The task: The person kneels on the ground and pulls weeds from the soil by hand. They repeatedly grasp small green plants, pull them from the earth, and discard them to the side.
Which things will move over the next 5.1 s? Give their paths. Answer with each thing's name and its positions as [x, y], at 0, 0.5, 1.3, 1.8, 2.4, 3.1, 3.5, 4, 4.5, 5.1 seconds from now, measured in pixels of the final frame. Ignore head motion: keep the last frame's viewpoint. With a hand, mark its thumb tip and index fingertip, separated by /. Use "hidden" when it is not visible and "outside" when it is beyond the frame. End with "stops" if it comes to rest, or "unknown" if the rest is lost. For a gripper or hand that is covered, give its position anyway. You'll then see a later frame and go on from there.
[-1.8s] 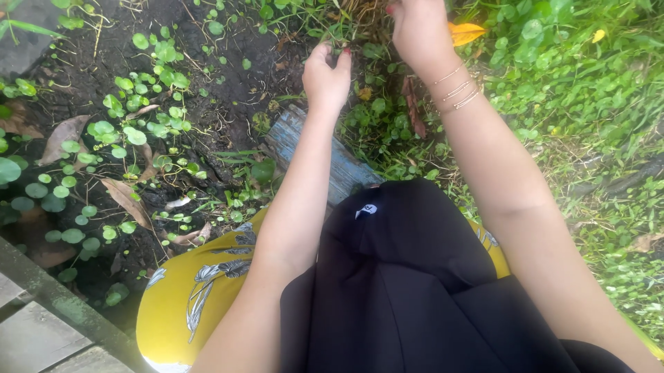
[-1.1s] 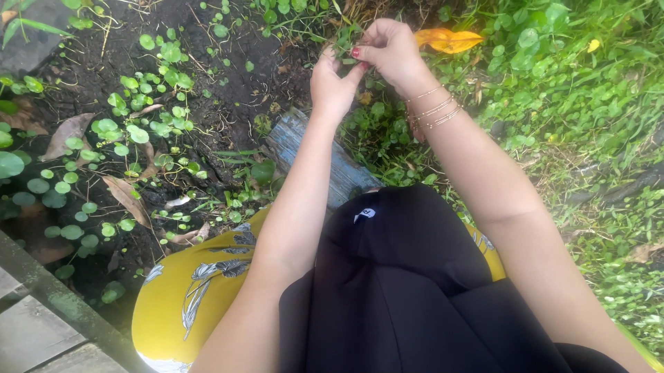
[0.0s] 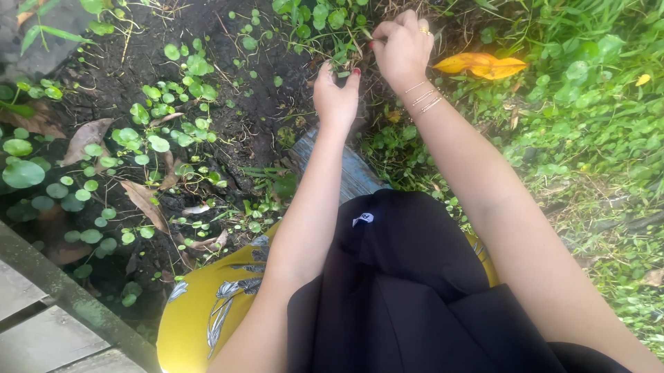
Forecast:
bunch of green weeds: [342, 56] [345, 50] [435, 75] [474, 97] [439, 96] [437, 91] [431, 87] [432, 86] [458, 92] [449, 87]
left hand: [355, 71]/[346, 63] [355, 67]/[342, 57] [446, 99]/[438, 85] [482, 118]/[470, 98] [448, 117]/[429, 93] [447, 111]/[428, 87] [438, 106]/[423, 83] [437, 106]/[427, 85] [474, 111]/[462, 95] [463, 106]/[454, 92]
right hand: [373, 42]/[376, 37] [378, 43]/[378, 48] [449, 90]/[443, 89] [525, 120]/[527, 104] [477, 115]/[484, 99] [461, 98]/[462, 101] [464, 110]/[462, 117] [479, 113]/[469, 114] [477, 107]/[480, 112] [488, 108]/[489, 101]

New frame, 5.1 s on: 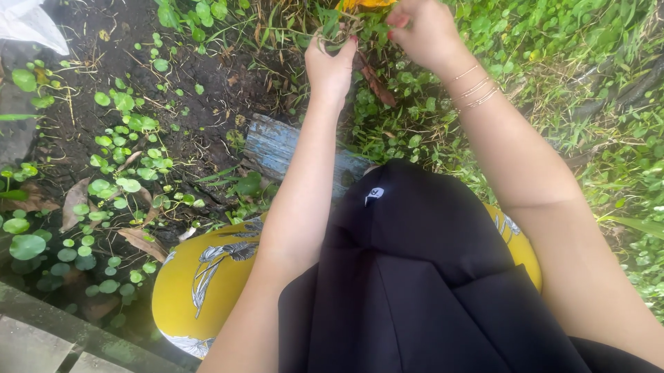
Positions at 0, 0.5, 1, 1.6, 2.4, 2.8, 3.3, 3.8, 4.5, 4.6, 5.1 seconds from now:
bunch of green weeds: [334, 28] [334, 31] [336, 33] [335, 32] [335, 33] [340, 33] [343, 33] [346, 35] [334, 26] [334, 26] [381, 25]
left hand: [354, 40]/[343, 31] [354, 41]/[335, 33] [355, 45]/[327, 37] [352, 45]/[325, 33] [353, 46]/[331, 34] [356, 46]/[328, 36] [359, 46]/[336, 31] [363, 47]/[339, 39] [345, 39]/[322, 28] [347, 38]/[323, 28] [392, 39]/[370, 26]
right hand: [390, 34]/[388, 27] [383, 49]/[393, 50] [383, 45]/[384, 46] [392, 30]/[390, 21] [392, 30]/[388, 32] [383, 18]/[374, 28] [369, 37]/[366, 36] [368, 47]/[368, 45] [385, 33]/[384, 21] [386, 32]/[384, 21] [440, 22]/[438, 17]

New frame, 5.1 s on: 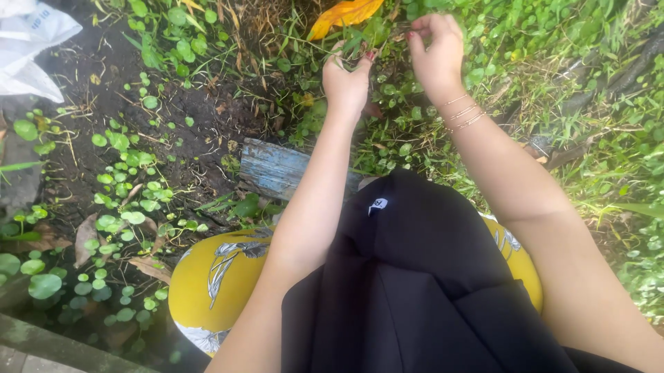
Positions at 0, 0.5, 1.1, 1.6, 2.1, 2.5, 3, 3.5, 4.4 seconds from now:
bunch of green weeds: [355, 45] [351, 36] [352, 37] [365, 41] [425, 52] [408, 38] [403, 48] [404, 44] [409, 38]
left hand: [367, 58]/[345, 46] [364, 51]/[340, 36] [364, 51]/[340, 35] [377, 58]/[352, 42] [440, 69]/[407, 52] [416, 57]/[387, 48] [410, 64]/[401, 63] [413, 59]/[404, 58] [417, 54]/[407, 45]
right hand: [415, 34]/[413, 29] [415, 11]/[421, 15] [426, 5]/[415, 11] [386, 57]/[385, 52] [448, 74]/[441, 63] [463, 69]/[456, 62] [460, 40]/[458, 28] [460, 39]/[451, 41] [426, 53]/[426, 41]

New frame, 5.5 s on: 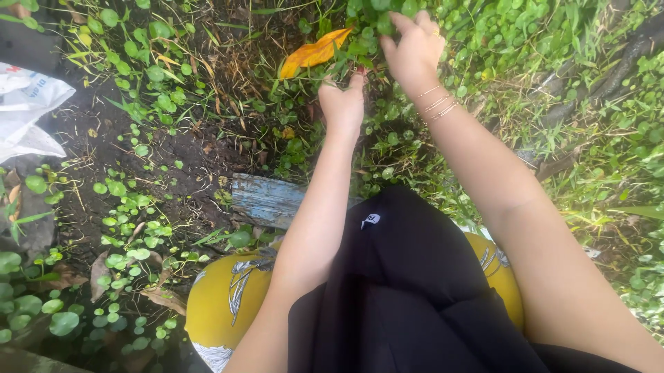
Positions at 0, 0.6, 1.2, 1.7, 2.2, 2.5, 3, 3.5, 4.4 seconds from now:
bunch of green weeds: [351, 58] [345, 60] [351, 73] [354, 76] [358, 66] [356, 62] [352, 59] [331, 55] [309, 62]
left hand: [358, 73]/[345, 67] [355, 75]/[338, 66] [360, 89]/[350, 80] [363, 90]/[352, 84] [365, 82]/[341, 78] [364, 76]/[344, 75] [361, 75]/[349, 76] [342, 72]/[330, 65] [319, 79]/[309, 69]
right hand: [384, 38]/[390, 17] [401, 40]/[402, 43] [372, 86]/[377, 85] [374, 88]/[373, 89] [397, 59]/[396, 46] [399, 35]/[405, 14] [407, 40]/[404, 41] [374, 53]/[374, 55] [332, 75]/[339, 70]

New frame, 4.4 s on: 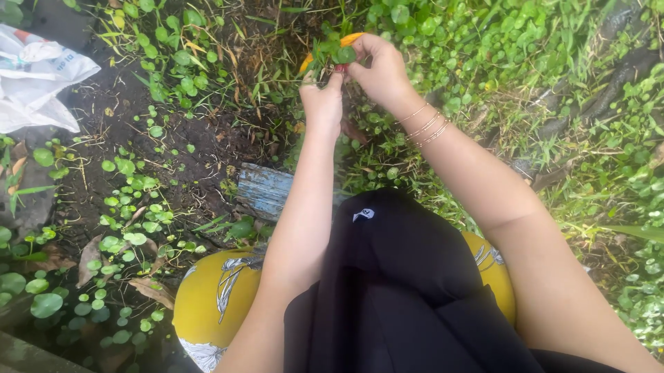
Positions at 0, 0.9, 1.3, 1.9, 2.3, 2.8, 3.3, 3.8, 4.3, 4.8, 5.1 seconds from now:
bunch of green weeds: [331, 54] [274, 49] [271, 53] [274, 54] [275, 52] [271, 49] [270, 48] [273, 45] [264, 46] stops
left hand: [338, 71]/[329, 62] [283, 62]/[275, 62] [280, 66]/[273, 63] [281, 67]/[274, 67] [283, 65]/[273, 68] [281, 63]/[271, 59] [283, 65]/[271, 58] [291, 60]/[276, 49] [277, 57]/[268, 54] stops
right hand: [351, 68]/[359, 63] [308, 33]/[292, 28] [315, 45]/[305, 41] [323, 18]/outside [307, 17]/outside outside [297, 44]/[283, 20] [291, 48]/[288, 31] [290, 11]/outside outside [309, 6]/[306, 13]

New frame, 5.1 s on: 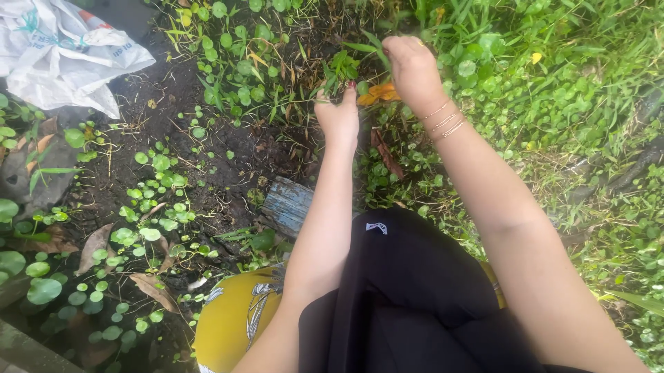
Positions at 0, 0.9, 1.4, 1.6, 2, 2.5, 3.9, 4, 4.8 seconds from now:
bunch of green weeds: [339, 74] [400, 92] [440, 118] [437, 116] [437, 111] [455, 110] [510, 134] stops
left hand: [351, 87]/[338, 79] [401, 109]/[397, 92] [438, 134]/[433, 123] [437, 133]/[429, 116] [436, 129]/[429, 116] [454, 131]/[446, 114] [511, 153]/[495, 134] [509, 151]/[491, 130] [507, 154]/[499, 138]
right hand: [390, 47]/[384, 53] [434, 110]/[420, 109] [460, 131]/[462, 132] [455, 127]/[462, 131] [453, 123]/[456, 122] [481, 126]/[481, 123] [535, 151]/[548, 137] [533, 146]/[537, 140] [551, 152]/[542, 153]

